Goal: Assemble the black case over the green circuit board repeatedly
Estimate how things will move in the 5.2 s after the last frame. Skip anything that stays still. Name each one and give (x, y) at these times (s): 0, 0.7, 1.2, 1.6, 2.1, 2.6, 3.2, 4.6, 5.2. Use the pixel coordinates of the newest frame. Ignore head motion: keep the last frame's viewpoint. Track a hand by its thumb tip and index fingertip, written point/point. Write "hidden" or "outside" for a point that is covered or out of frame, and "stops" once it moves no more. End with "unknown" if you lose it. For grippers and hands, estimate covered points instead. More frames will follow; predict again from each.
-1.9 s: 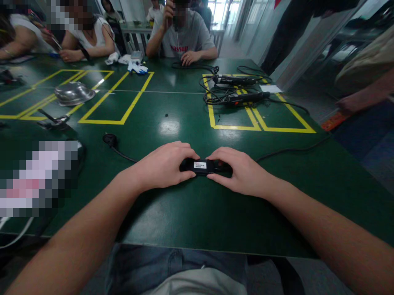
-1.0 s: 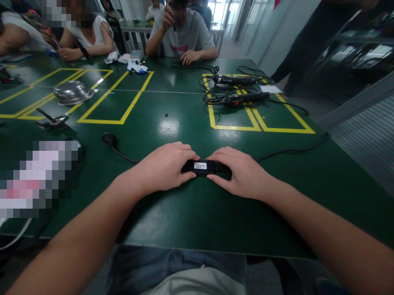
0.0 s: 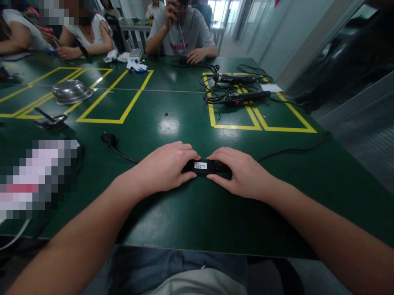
black case cover with white label: (201, 166) (200, 166) (200, 166) (200, 166) (200, 153) (190, 147) stops
left hand: (193, 174)/(197, 164) (194, 173)/(198, 164) (194, 173)/(198, 164) (194, 173)/(199, 164) (194, 163)/(196, 151) (188, 155)/(190, 144) (187, 171)/(185, 171) (186, 171)/(188, 171) (184, 164)/(184, 169)
right hand: (208, 175)/(206, 166) (208, 176)/(206, 166) (208, 175)/(206, 165) (208, 175)/(206, 165) (214, 166)/(214, 149) (217, 171)/(216, 170) stops

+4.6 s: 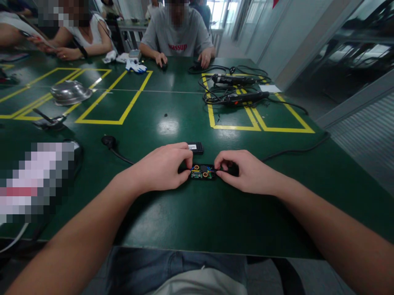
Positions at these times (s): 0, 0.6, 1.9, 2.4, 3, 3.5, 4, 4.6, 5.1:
black case cover with white label: (191, 147) (191, 147) (191, 147) (193, 150) (203, 167) (202, 169) stops
left hand: (186, 172)/(188, 172) (184, 164)/(184, 169) (185, 159)/(186, 163) (186, 155)/(191, 142) (192, 173)/(201, 162) (193, 176)/(201, 167) (196, 155)/(196, 162) (198, 170)/(199, 165) (196, 171)/(198, 176)
right hand: (218, 172)/(217, 173) (216, 171)/(215, 173) (215, 170)/(215, 173) (215, 168)/(215, 173) (219, 159)/(208, 161) (215, 162)/(210, 166) (219, 156)/(208, 160) (212, 170)/(205, 162) (214, 170)/(214, 173)

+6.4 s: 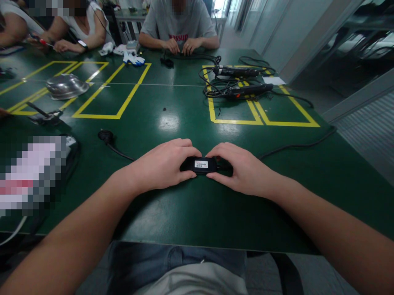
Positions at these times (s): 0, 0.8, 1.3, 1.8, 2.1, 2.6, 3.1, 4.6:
black case cover with white label: (201, 165) (201, 165) (200, 163) (200, 163) (208, 166) hidden hidden (182, 142)
corded case base with green circuit board: (202, 173) (201, 172) (201, 171) (202, 169) (210, 169) hidden hidden (193, 162)
left hand: (193, 173)/(199, 162) (194, 173)/(199, 162) (195, 171)/(200, 160) (207, 174)/(206, 155) (214, 174)/(216, 159) (215, 171)/(210, 162) (216, 168)/(208, 157) (188, 146)/(188, 138)
right hand: (209, 174)/(206, 163) (208, 174)/(205, 164) (206, 173)/(205, 163) (212, 170)/(215, 133) (220, 165)/(219, 132) (220, 157)/(214, 140) (208, 137)/(205, 148) (200, 165)/(205, 158)

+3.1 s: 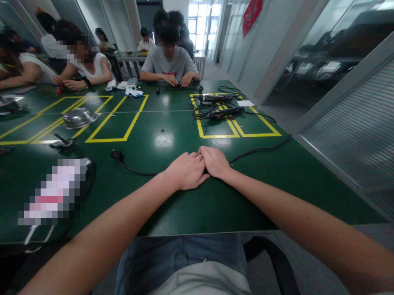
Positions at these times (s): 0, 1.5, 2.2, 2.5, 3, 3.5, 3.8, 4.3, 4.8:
left hand: (209, 175)/(202, 166) (185, 159)/(184, 152) (186, 159)/(184, 156) (183, 172)/(181, 172) (181, 173)/(182, 172) (187, 169)/(186, 170) (187, 171)/(183, 172) stops
right hand: (200, 150)/(199, 159) (196, 173)/(199, 167) (205, 173)/(205, 170) (205, 173)/(205, 170) (202, 173)/(202, 169) (207, 174)/(203, 170) (203, 174)/(204, 172) stops

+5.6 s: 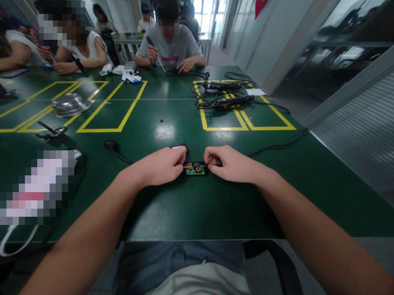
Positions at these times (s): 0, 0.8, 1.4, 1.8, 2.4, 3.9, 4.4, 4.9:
black case cover with white label: (177, 147) (177, 147) (177, 147) (177, 147) (177, 147) (177, 149) (196, 167) (196, 167)
left hand: (179, 167)/(180, 167) (177, 167)/(178, 171) (178, 169)/(178, 173) (179, 168)/(179, 173) (182, 168)/(181, 172) (181, 153)/(183, 143) (199, 175)/(205, 166) (198, 177)/(202, 165)
right hand: (211, 168)/(208, 167) (209, 168)/(208, 170) (204, 170)/(207, 171) (205, 170)/(206, 170) (205, 167)/(208, 170) (207, 168)/(203, 160) (210, 160)/(204, 158) (203, 157)/(202, 165)

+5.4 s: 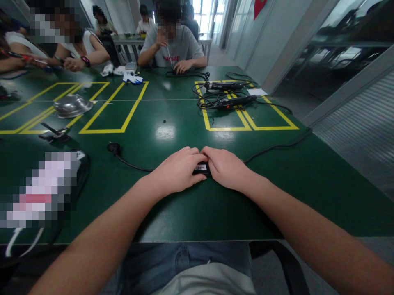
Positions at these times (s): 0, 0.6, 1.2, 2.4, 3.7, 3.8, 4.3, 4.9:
left hand: (203, 177)/(205, 166) (192, 153)/(188, 160) (194, 153)/(191, 160) (195, 154)/(192, 161) (211, 179)/(205, 166) (211, 179)/(206, 165) (208, 172)/(201, 163) (208, 173)/(199, 162)
right hand: (208, 160)/(202, 162) (208, 156)/(200, 160) (208, 156)/(202, 160) (207, 157)/(201, 162) (213, 150)/(208, 158) (212, 151)/(207, 158) (206, 155)/(206, 161) (205, 155)/(205, 163)

